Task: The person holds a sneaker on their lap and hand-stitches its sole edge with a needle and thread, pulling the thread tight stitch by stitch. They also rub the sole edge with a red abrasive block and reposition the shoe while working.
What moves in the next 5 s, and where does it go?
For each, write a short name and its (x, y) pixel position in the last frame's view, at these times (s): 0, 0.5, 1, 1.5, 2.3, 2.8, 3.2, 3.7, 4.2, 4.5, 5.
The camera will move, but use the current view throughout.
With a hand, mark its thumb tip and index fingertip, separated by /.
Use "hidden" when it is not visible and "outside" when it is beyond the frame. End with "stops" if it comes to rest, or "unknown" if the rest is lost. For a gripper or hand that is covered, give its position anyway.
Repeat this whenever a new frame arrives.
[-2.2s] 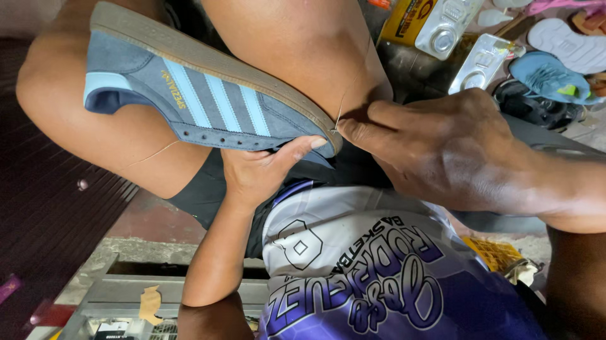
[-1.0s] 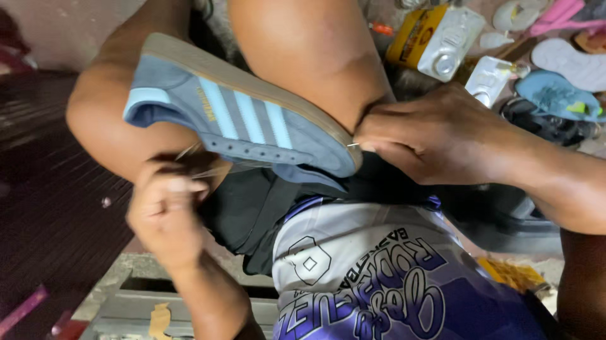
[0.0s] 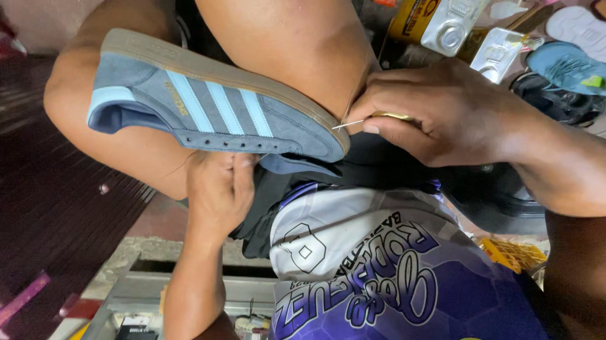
blue suede sneaker with light blue stripes: (218, 102) (216, 105) (219, 101) (218, 97) (220, 104) (219, 105) (214, 100) (216, 103) (208, 104) (212, 103) (227, 93)
brass-handled stitching awl: (381, 116) (341, 129) (340, 129) (336, 131) (390, 118) (366, 134) hidden hidden hidden (355, 152) (370, 134)
thin stitching thread: (172, 172) (177, 167) (177, 165) (175, 163) (358, 123) (360, 135) (285, 149) (183, 168) (336, 146) (335, 145) (244, 174)
left hand: (244, 147)/(249, 154) (274, 153)/(266, 140) (280, 137)/(271, 132) (279, 138)/(271, 142) (285, 175)/(265, 171) (347, 135)/(355, 114) (313, 146)/(322, 103) (366, 168)/(342, 77) (371, 167)/(326, 70) (348, 167)/(318, 108) (204, 197)/(207, 202)
right hand: (368, 128)/(358, 119) (369, 140)/(354, 121) (365, 139)/(348, 121) (360, 136)/(352, 119) (395, 129)/(448, 114) (378, 162)/(414, 131) (356, 158)/(350, 121) (352, 137)/(353, 123) unknown

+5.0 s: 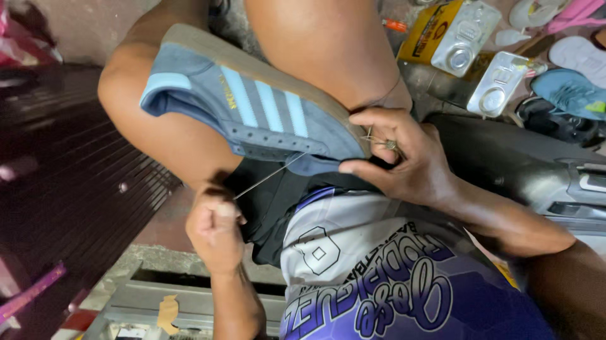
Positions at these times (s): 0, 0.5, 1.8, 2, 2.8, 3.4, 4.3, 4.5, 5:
blue suede sneaker with light blue stripes: (260, 102) (258, 104) (247, 117) (249, 116) (260, 114) (264, 122) (208, 158) (198, 172) (217, 169)
brass-handled stitching awl: (386, 144) (383, 149) (372, 154) (366, 150) (377, 144) (382, 142) (389, 138) (347, 202) (327, 204)
thin stitching thread: (270, 176) hidden (359, 148) hidden hidden hidden (324, 237) stops
left hand: (231, 196)/(232, 201) (254, 164)/(225, 189) (288, 151)/(282, 149) (282, 151)/(276, 153) (307, 159)/(302, 142) (305, 171)/(303, 156) (284, 203)/(243, 144) (288, 211)/(201, 146) (304, 207)/(291, 185)
right hand: (349, 170)/(362, 117) (340, 159)/(351, 120) (354, 192)/(349, 113) (351, 176)/(359, 138) (341, 146)/(362, 155) (378, 106)/(375, 125) (405, 151)/(391, 136) (375, 201)/(350, 195) (368, 209)/(337, 202)

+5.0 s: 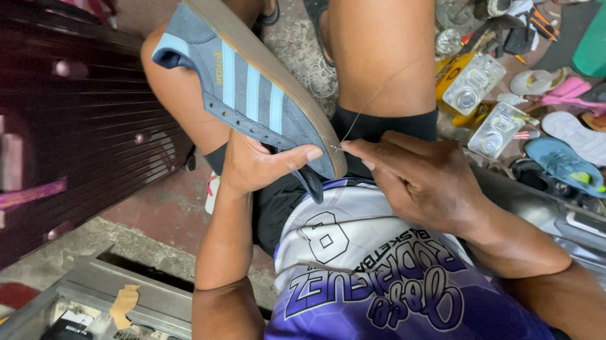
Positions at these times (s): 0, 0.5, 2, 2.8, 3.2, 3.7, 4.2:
blue suede sneaker with light blue stripes: (251, 93) (309, 127) (323, 128) (318, 127) (309, 134) (307, 134) (311, 128)
brass-handled stitching awl: (341, 148) (380, 166) (422, 159) (391, 165) (385, 168) (382, 168) (433, 146)
thin stitching thread: (356, 121) (356, 121) (356, 121) (260, 156) (400, 124) (400, 123) (409, 150)
left hand: (317, 152)/(311, 129) (359, 173)/(352, 162) (261, 185)/(247, 158) (329, 167)/(325, 160) (334, 177)/(333, 167) (332, 179)/(335, 164) (319, 166)/(315, 159)
right hand: (376, 164)/(352, 143) (410, 181)/(388, 162) (409, 167)/(407, 158) (401, 173)/(399, 163) (396, 179)/(397, 169) (401, 178)/(407, 171) (438, 155)/(487, 142)

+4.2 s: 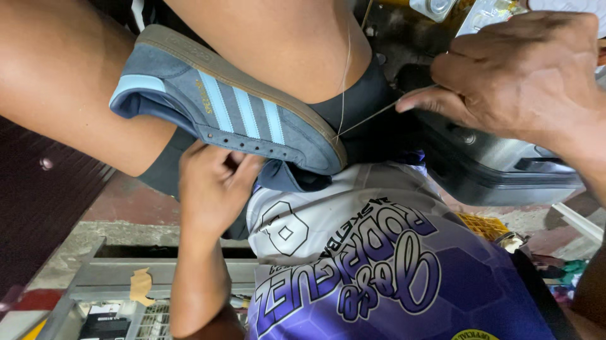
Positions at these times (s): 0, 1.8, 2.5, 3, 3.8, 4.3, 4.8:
brass-handled stitching awl: (390, 106) hidden (355, 147) (349, 143) (345, 149) (341, 150) (392, 99)
thin stitching thread: (360, 124) (345, 133) (261, 175) (167, 182) (176, 172) stops
left hand: (261, 153)/(255, 146) (361, 177)/(322, 78) (243, 185)/(226, 199) (62, 194)/(82, 228) (278, 157)/(269, 148) (269, 147)/(265, 149) (279, 156)/(277, 142)
right hand: (397, 116)/(455, 92) (457, 60)/(444, 17) (333, 180)/(334, 128) (321, 163)/(324, 128) (334, 184)/(329, 115) (336, 177)/(341, 135) (376, 131)/(374, 143)

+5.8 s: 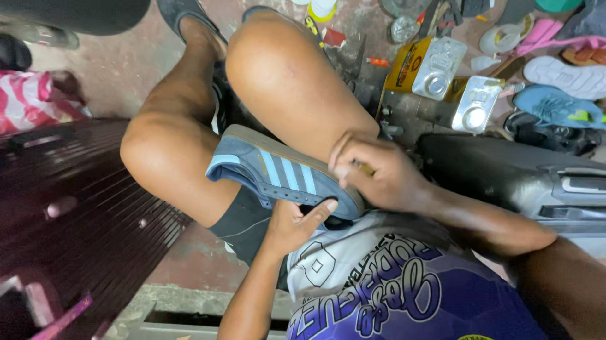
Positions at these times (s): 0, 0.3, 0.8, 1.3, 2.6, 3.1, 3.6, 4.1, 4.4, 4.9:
blue suede sneaker with light blue stripes: (284, 175) (284, 196) (226, 144) (225, 113) (198, 116) (210, 118) (216, 113) (218, 110) (221, 109) (219, 115)
brass-handled stitching awl: (360, 167) (440, 97) (371, 39) hidden hidden hidden hidden hidden hidden hidden
red abrasive block: (333, 38) (333, 38) (333, 38) (333, 38) (394, 19) (316, 112) (305, 102) (314, 109) (312, 102) (322, 116)
left hand: (329, 208)/(324, 189) (321, 235)/(313, 202) (242, 171)/(225, 127) (231, 134)/(229, 111) (285, 163)/(259, 134) (306, 156)/(284, 127) (311, 154)/(289, 126) (312, 150)/(295, 128) stops
right hand: (339, 167)/(344, 168) (444, 109)/(424, 104) (362, 12)/(350, 9) (310, 37)/(309, 41) (371, 48)/(359, 42) (307, 122)/(297, 101) (302, 110)/(301, 77) (305, 120)/(306, 81) (305, 117)/(308, 83) (301, 121)/(307, 86)

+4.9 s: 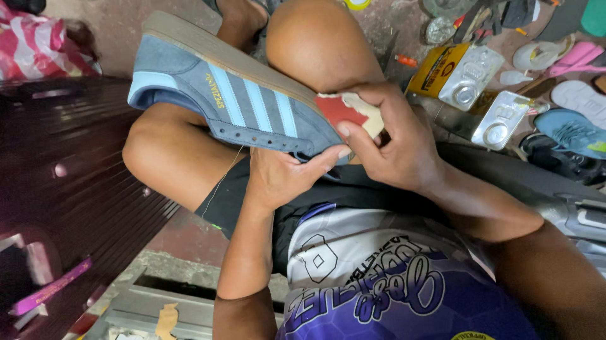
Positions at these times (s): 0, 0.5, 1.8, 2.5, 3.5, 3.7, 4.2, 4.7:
blue suede sneaker with light blue stripes: (251, 102) (249, 99) (251, 113) (261, 115) (270, 108) (271, 109) (272, 110) (263, 108)
red abrasive block: (348, 113) (338, 97) (361, 125) (364, 137) hidden hidden hidden (425, 47)
left hand: (342, 151)/(326, 127) (339, 152)/(325, 128) (304, 168)/(289, 132) (344, 169)/(331, 150) (347, 174)/(327, 140) (350, 174)/(328, 138) (350, 175)/(330, 140) (340, 180)/(324, 147)
right hand: (337, 122)/(351, 86) (340, 120)/(354, 83) (383, 163)/(375, 107) (350, 151)/(361, 109) (350, 156)/(335, 147) (352, 159)/(334, 151) (357, 154)/(351, 143) (419, 51)/(420, 73)

